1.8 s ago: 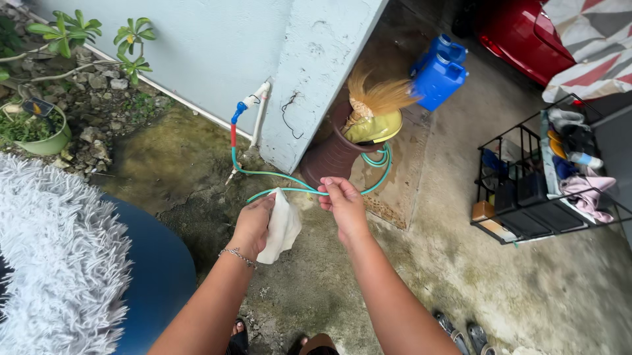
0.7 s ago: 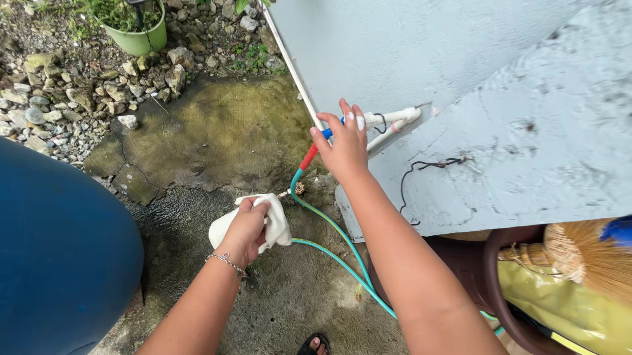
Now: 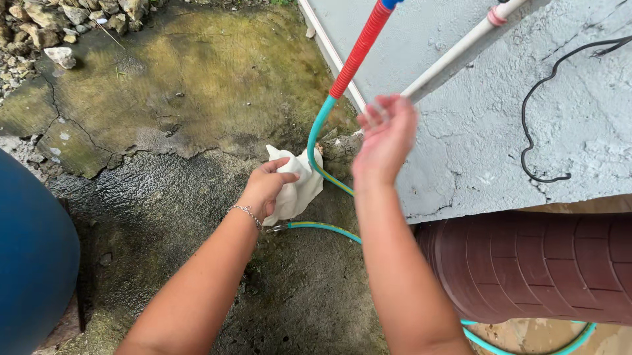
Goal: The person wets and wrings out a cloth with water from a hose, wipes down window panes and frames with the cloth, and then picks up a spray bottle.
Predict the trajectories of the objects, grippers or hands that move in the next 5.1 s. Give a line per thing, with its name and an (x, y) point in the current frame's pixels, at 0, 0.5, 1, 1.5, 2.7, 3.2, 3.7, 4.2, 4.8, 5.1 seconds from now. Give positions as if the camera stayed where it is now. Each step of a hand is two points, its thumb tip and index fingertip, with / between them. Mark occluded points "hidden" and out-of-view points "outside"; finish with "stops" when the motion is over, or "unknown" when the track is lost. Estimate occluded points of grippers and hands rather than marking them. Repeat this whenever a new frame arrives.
white cloth: (296, 187) (276, 190) (267, 205) (288, 210) (290, 213) (297, 190) (312, 218) (304, 218) (282, 210) (289, 210)
turquoise garden hose: (334, 229) (334, 229) (307, 206) (302, 199) (323, 217) (333, 207) (330, 212) (322, 222) (311, 197) (320, 191)
left hand: (295, 177)/(290, 161) (260, 180)/(247, 169) (259, 198)/(248, 187) (284, 182)/(287, 191) (279, 183)/(295, 194) (312, 201)/(313, 188) (325, 197)/(316, 190) (315, 202)/(311, 192) (276, 176)/(279, 180) (291, 186)/(287, 183)
right hand: (403, 103)/(396, 101) (305, 201)/(303, 191) (304, 215)/(305, 203) (303, 203)/(297, 191) (284, 187)/(289, 200) (300, 154)/(303, 175) (276, 175)/(271, 176) (280, 173)/(292, 179) (309, 207)/(306, 197) (317, 203)/(318, 186)

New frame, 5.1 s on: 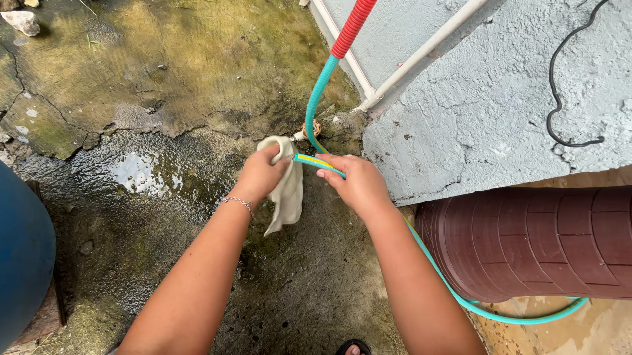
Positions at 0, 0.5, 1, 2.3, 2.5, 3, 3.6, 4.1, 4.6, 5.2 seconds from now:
white cloth: (286, 187) (287, 153) (288, 188) (292, 152) (315, 150) (306, 152) (326, 152) (318, 142) (335, 175) (303, 188)
turquoise garden hose: (320, 165) (334, 152) (319, 160) (371, 215) stops
left hand: (288, 161)/(284, 158) (270, 112)/(278, 121) (286, 143)/(273, 149) (300, 188)/(292, 136) (302, 161)/(280, 124) (306, 176)/(297, 150) (328, 149)/(339, 139) (355, 216)/(355, 211) (331, 222)/(334, 215) (333, 156)/(339, 205)
right hand: (318, 177)/(318, 160) (330, 164)/(333, 146) (320, 172)/(321, 154) (294, 142)/(292, 129) (337, 149)/(337, 139) (318, 137)/(331, 132) (333, 124)/(312, 131) (292, 145)/(314, 165) (311, 128)/(314, 149) (274, 256)/(296, 240)

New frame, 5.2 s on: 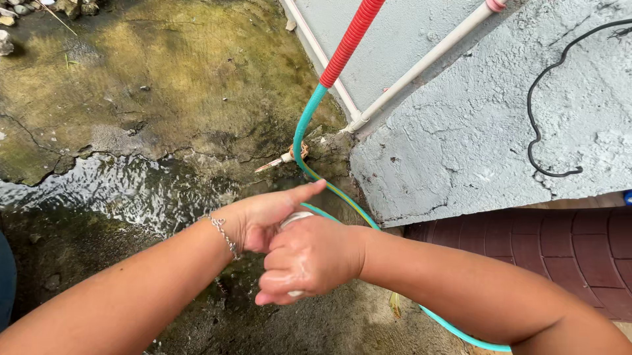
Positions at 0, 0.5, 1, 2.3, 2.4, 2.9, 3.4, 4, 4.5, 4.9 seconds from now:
white cloth: (295, 220) (318, 157) hidden hidden hidden hidden hidden hidden hidden hidden
left hand: (325, 185)/(331, 235) (308, 125)/(290, 120) (388, 253)/(384, 248) unknown
right hand: (265, 295)/(289, 277) (375, 130)/(362, 120) (298, 129)/(272, 152) unknown

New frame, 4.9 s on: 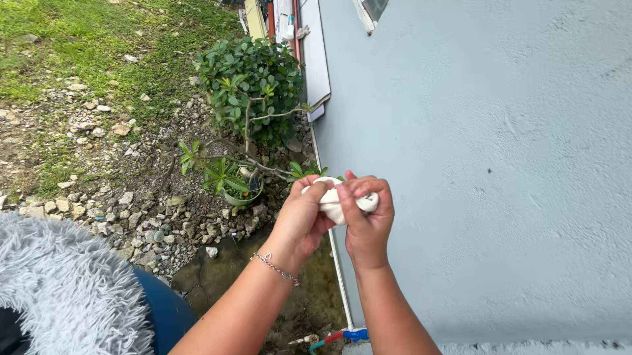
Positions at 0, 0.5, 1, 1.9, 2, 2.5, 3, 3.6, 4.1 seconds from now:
white cloth: (338, 200) (348, 98) (302, 33) outside outside outside outside outside outside
left hand: (329, 179)/(323, 178) (337, 113)/(329, 103) (293, 7)/(293, 23) outside outside outside outside outside outside
right hand: (334, 190)/(350, 195) (366, 75)/(366, 81) (286, 20)/(300, 21) outside outside outside outside outside outside

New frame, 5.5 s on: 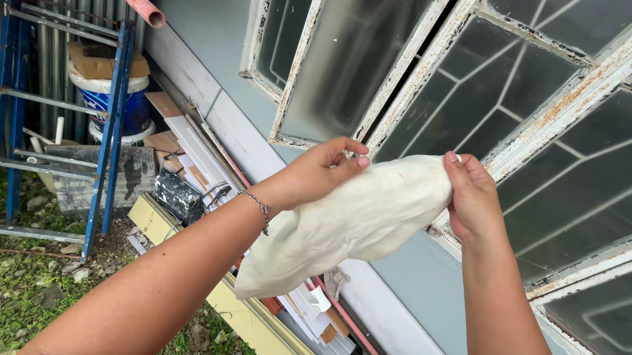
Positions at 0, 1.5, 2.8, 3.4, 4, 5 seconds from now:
white cloth: (351, 219) (382, 80) outside (391, 12) outside (338, 121)
white-framed frosted window sash: (355, 69) (355, 69) (389, 44) (386, 48) (375, 46) (395, 73)
left hand: (366, 168)/(367, 160) outside/(323, 0) (322, 0)/outside (320, 2)/outside outside (313, 1)/outside
right hand: (452, 155)/(446, 165) (417, 51)/(415, 47) outside (392, 3)/(412, 1) (349, 2)/outside (335, 117)/(335, 119)

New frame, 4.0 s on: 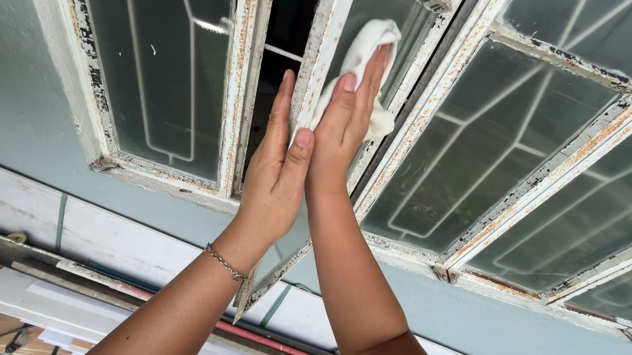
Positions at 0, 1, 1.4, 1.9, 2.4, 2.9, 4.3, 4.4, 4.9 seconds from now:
white cloth: (363, 64) (323, 225) (367, 248) (451, 291) outside (587, 163) (450, 163) (524, 114) (381, 221)
white-framed frosted window sash: (341, 99) (363, 118) (413, 123) (475, 162) (501, 165) (536, 111) (510, 150) (503, 151) (495, 164)
left hand: (306, 130)/(286, 74) (311, 149)/(309, 92) (403, 221)/(379, 142) outside/(615, 237) outside outside/(616, 132) (522, 192)/(478, 141) (605, 164)/(563, 90) (409, 207)/(370, 194)
right hand: (348, 89)/(373, 56) (320, 227)/(311, 218) (418, 158)/(404, 125) (568, 267)/(532, 237) outside outside (628, 174)/(624, 143) outside/(630, 149) outside

